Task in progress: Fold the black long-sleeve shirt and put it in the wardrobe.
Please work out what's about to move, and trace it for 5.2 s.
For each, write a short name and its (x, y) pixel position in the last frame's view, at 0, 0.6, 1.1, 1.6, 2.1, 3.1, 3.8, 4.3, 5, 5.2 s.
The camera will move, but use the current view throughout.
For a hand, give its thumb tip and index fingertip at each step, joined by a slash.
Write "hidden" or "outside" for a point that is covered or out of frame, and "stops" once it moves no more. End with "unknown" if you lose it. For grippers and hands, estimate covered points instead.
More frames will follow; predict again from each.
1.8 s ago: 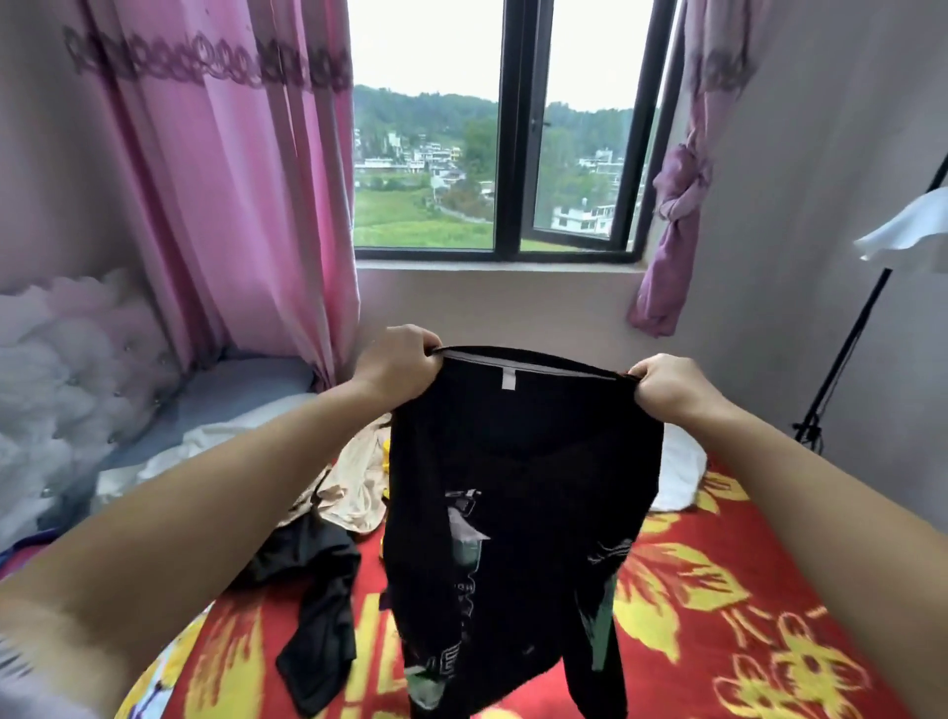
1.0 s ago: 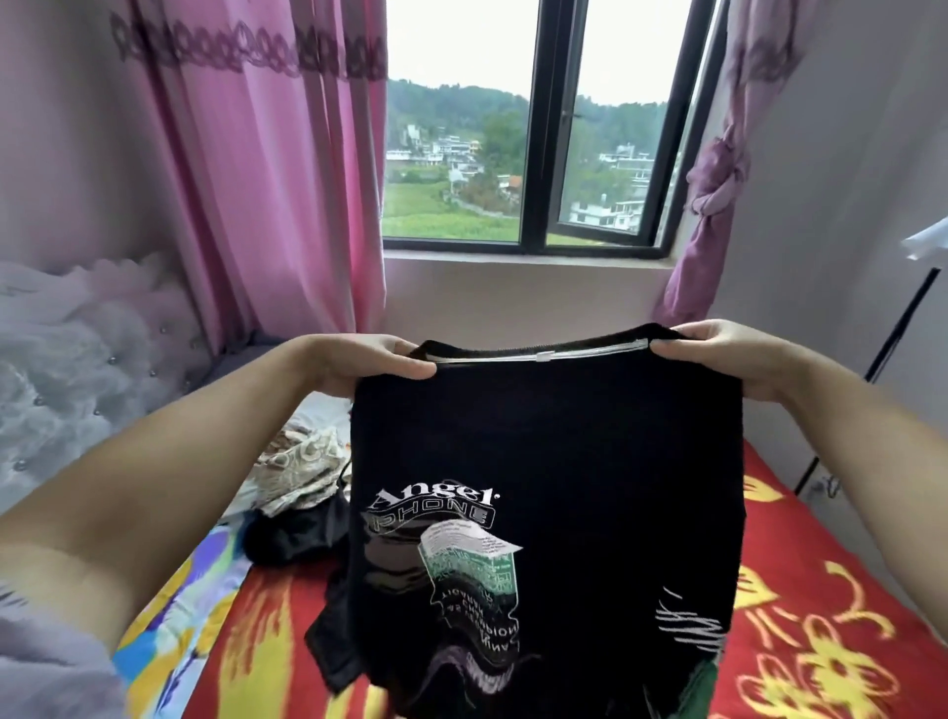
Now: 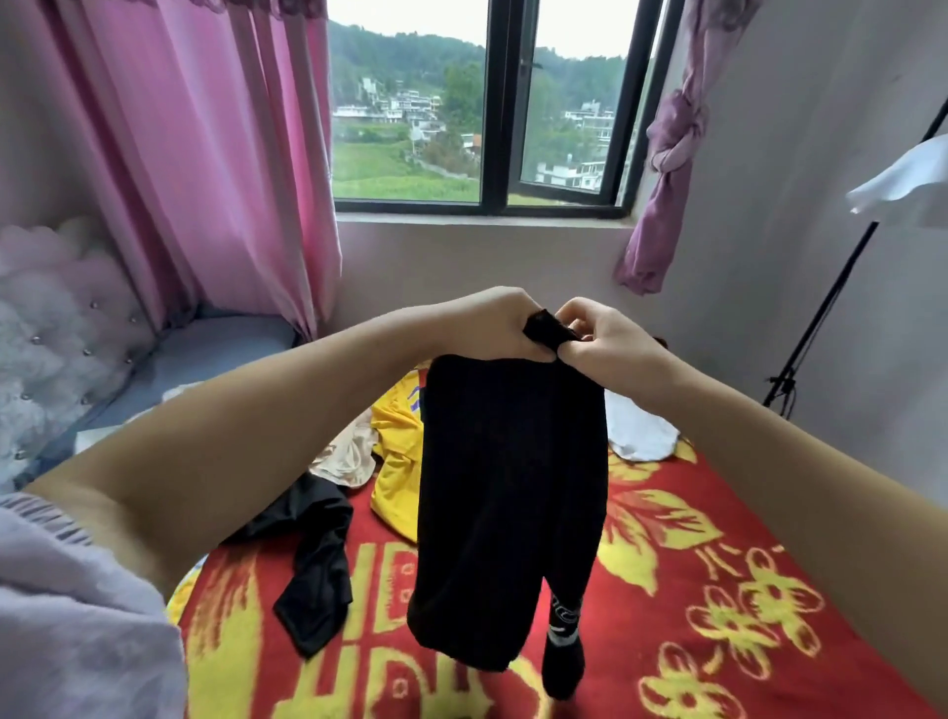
black long-sleeve shirt: (507, 497) (578, 519) (672, 453) (529, 620) (500, 653) (508, 661) (504, 656) (507, 656) (507, 670) (509, 673)
left hand: (549, 355)/(536, 356) (587, 353)/(592, 352) (589, 349)/(614, 342) (364, 637)/(378, 645) (391, 715)/(404, 709) outside outside outside outside outside
right hand: (561, 347)/(547, 338) (656, 488)/(649, 485) (723, 447)/(736, 439) outside outside (664, 706)/(668, 690) outside (654, 653)/(665, 655) outside outside

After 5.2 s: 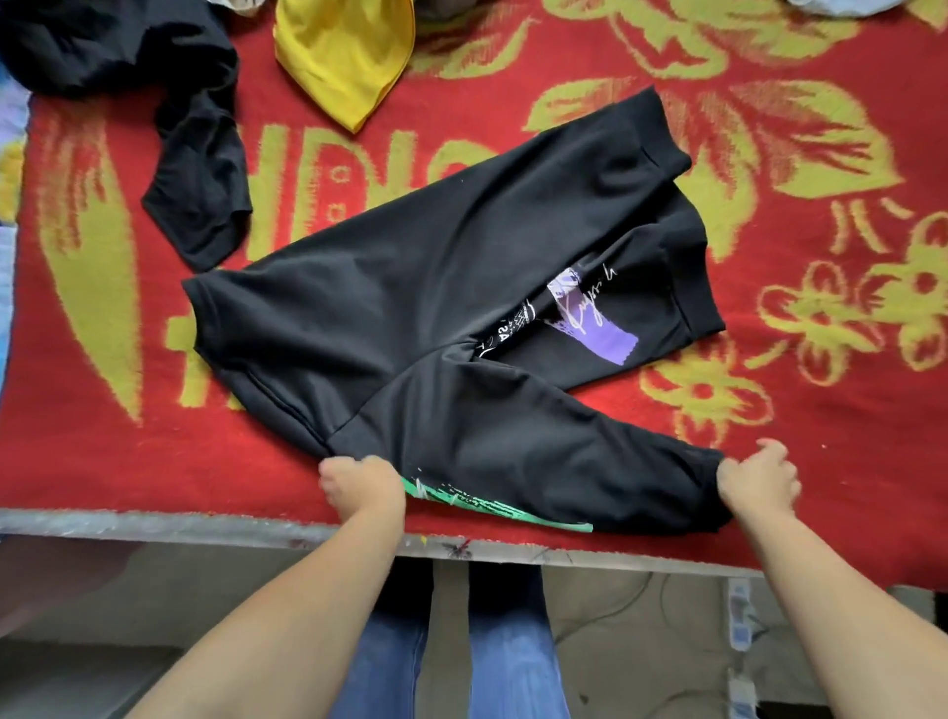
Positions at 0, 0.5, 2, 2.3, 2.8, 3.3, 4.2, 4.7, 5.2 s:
black long-sleeve shirt: (467, 326) (477, 321) (468, 348) (471, 357) (463, 342) (472, 338) (447, 339) (471, 333) (537, 327)
left hand: (368, 473)/(355, 469) (451, 348)/(450, 325) (390, 466)/(415, 411) (378, 459)/(417, 431) (353, 439)/(342, 438) (295, 397)/(304, 389) (248, 381)/(246, 348) (274, 288)/(267, 290) (418, 283)/(392, 256)
right hand: (737, 468)/(761, 451) (659, 167)/(676, 169) (674, 482)/(740, 473) (679, 487)/(673, 487) (693, 224)/(680, 220) (409, 502)/(401, 442) (339, 518)/(311, 437) (380, 448)/(377, 399) (503, 394)/(563, 406)

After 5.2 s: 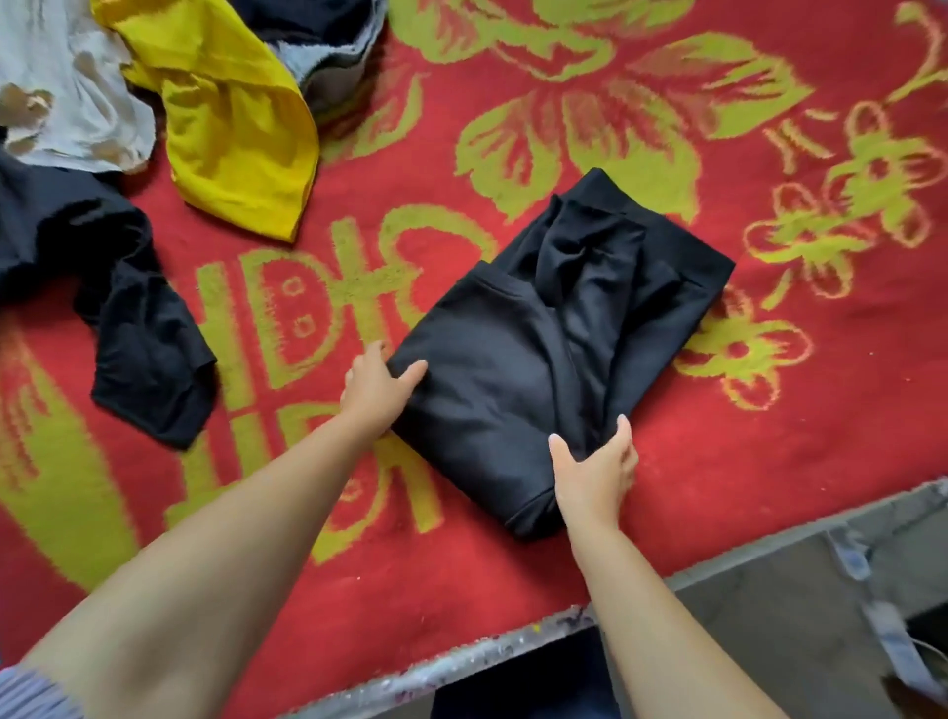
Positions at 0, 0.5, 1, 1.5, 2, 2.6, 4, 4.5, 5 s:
black long-sleeve shirt: (555, 356) (587, 389) (586, 376) (619, 350) (610, 324) (602, 323) outside hidden hidden
left hand: (419, 361)/(379, 344) (489, 500)/(483, 497) (473, 495)/(522, 443) (511, 297)/(527, 298) (514, 245)/(515, 265) (532, 410)/(583, 340) unknown
right hand: (552, 438)/(615, 424) (669, 477)/(690, 440) (635, 547)/(608, 457) (703, 319)/(690, 307) (733, 284)/(728, 300) (608, 425)/(627, 333) unknown

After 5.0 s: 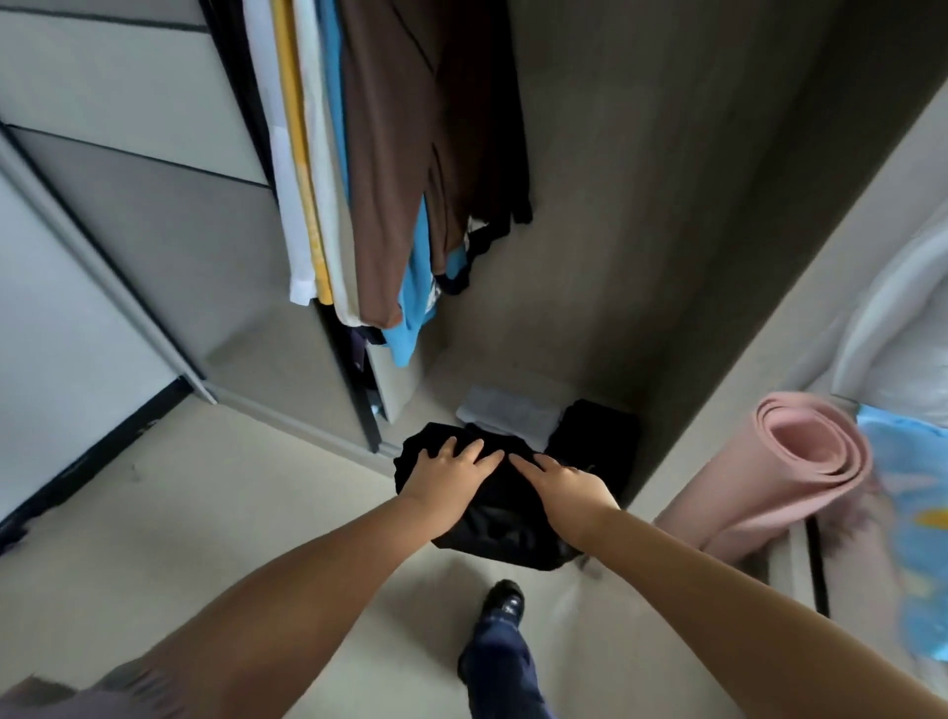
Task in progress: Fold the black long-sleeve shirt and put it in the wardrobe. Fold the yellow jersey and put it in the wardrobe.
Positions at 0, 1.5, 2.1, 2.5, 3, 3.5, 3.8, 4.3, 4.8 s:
black long-sleeve shirt: (496, 504) (515, 410) (520, 406) (520, 406) (520, 406) (520, 406) hidden hidden hidden
left hand: (459, 477)/(498, 440) (488, 435)/(509, 414) (520, 363)/(518, 361) (522, 287)/(519, 288) (547, 252)/(546, 255) (603, 314)/(610, 316) (712, 495)/(719, 488) outside outside
right hand: (555, 499)/(513, 441) (521, 449)/(514, 419) (537, 378)/(547, 370) (540, 301)/(553, 295) (569, 278)/(588, 275) (640, 371)/(656, 397) (795, 654)/(802, 674) outside unknown

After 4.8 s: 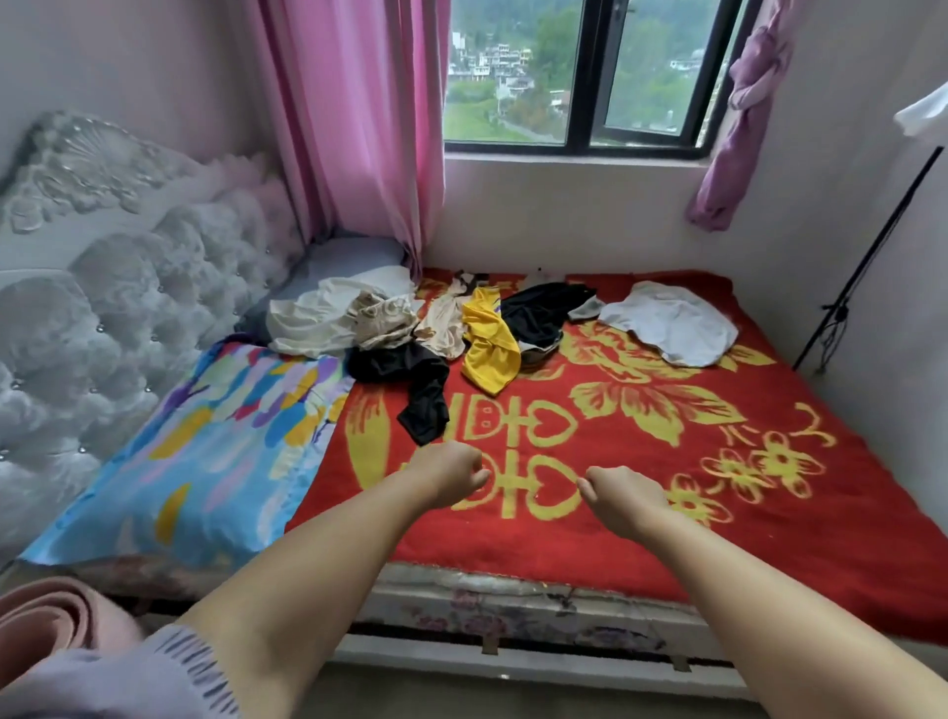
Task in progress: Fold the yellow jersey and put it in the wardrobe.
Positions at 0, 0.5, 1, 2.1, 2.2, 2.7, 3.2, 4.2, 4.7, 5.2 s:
yellow Lakers jersey: (489, 341) (489, 341) (489, 341) (483, 365) (483, 368) (497, 312) (510, 294) (540, 308) (531, 326) (518, 334)
left hand: (488, 470)/(464, 480) (528, 408)/(520, 411) (511, 411)/(508, 406) (490, 417)/(489, 419) (491, 422)/(490, 428) (529, 302)/(531, 314) (507, 296)/(508, 294) (533, 217)/(520, 213) (555, 215)/(550, 228) (558, 227)/(555, 233)
right hand: (581, 476)/(599, 499) (595, 425)/(604, 442) (560, 416)/(562, 422) (536, 432)/(536, 424) (536, 436)/(537, 423) (521, 328)/(517, 327) (533, 169)/(525, 175) (556, 202)/(544, 212) (574, 190)/(581, 187) (550, 229)/(547, 242)

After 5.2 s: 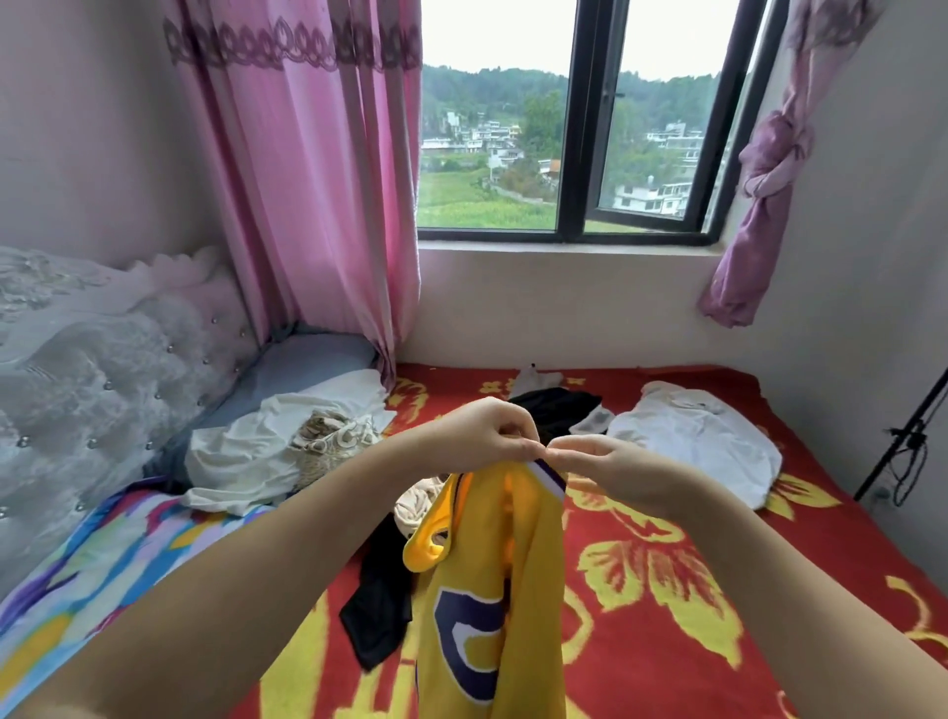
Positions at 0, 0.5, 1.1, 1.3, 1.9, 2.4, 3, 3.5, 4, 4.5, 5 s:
yellow Lakers jersey: (492, 586) (529, 533) (531, 508) (552, 514) (501, 518) (554, 551) (537, 501) (521, 474) (522, 526) (515, 497) (510, 492)
left hand: (550, 447)/(544, 458) (432, 415)/(445, 427) (567, 366)/(569, 326) (554, 406)/(556, 401) (525, 324)/(538, 325) (513, 357)/(515, 370) (419, 337)/(423, 355) (423, 309)/(425, 328) (415, 339)/(421, 342) (387, 354)/(423, 348) (455, 341)/(420, 365)
right hand: (536, 451)/(531, 472) (602, 406)/(601, 429) (545, 380)/(539, 382) (545, 369)/(536, 372) (530, 371)/(529, 379) (538, 354)/(522, 351) (642, 427)/(625, 428) (652, 297)/(643, 278) (599, 382)/(580, 383) (639, 326)/(634, 308) (661, 321)/(669, 341)

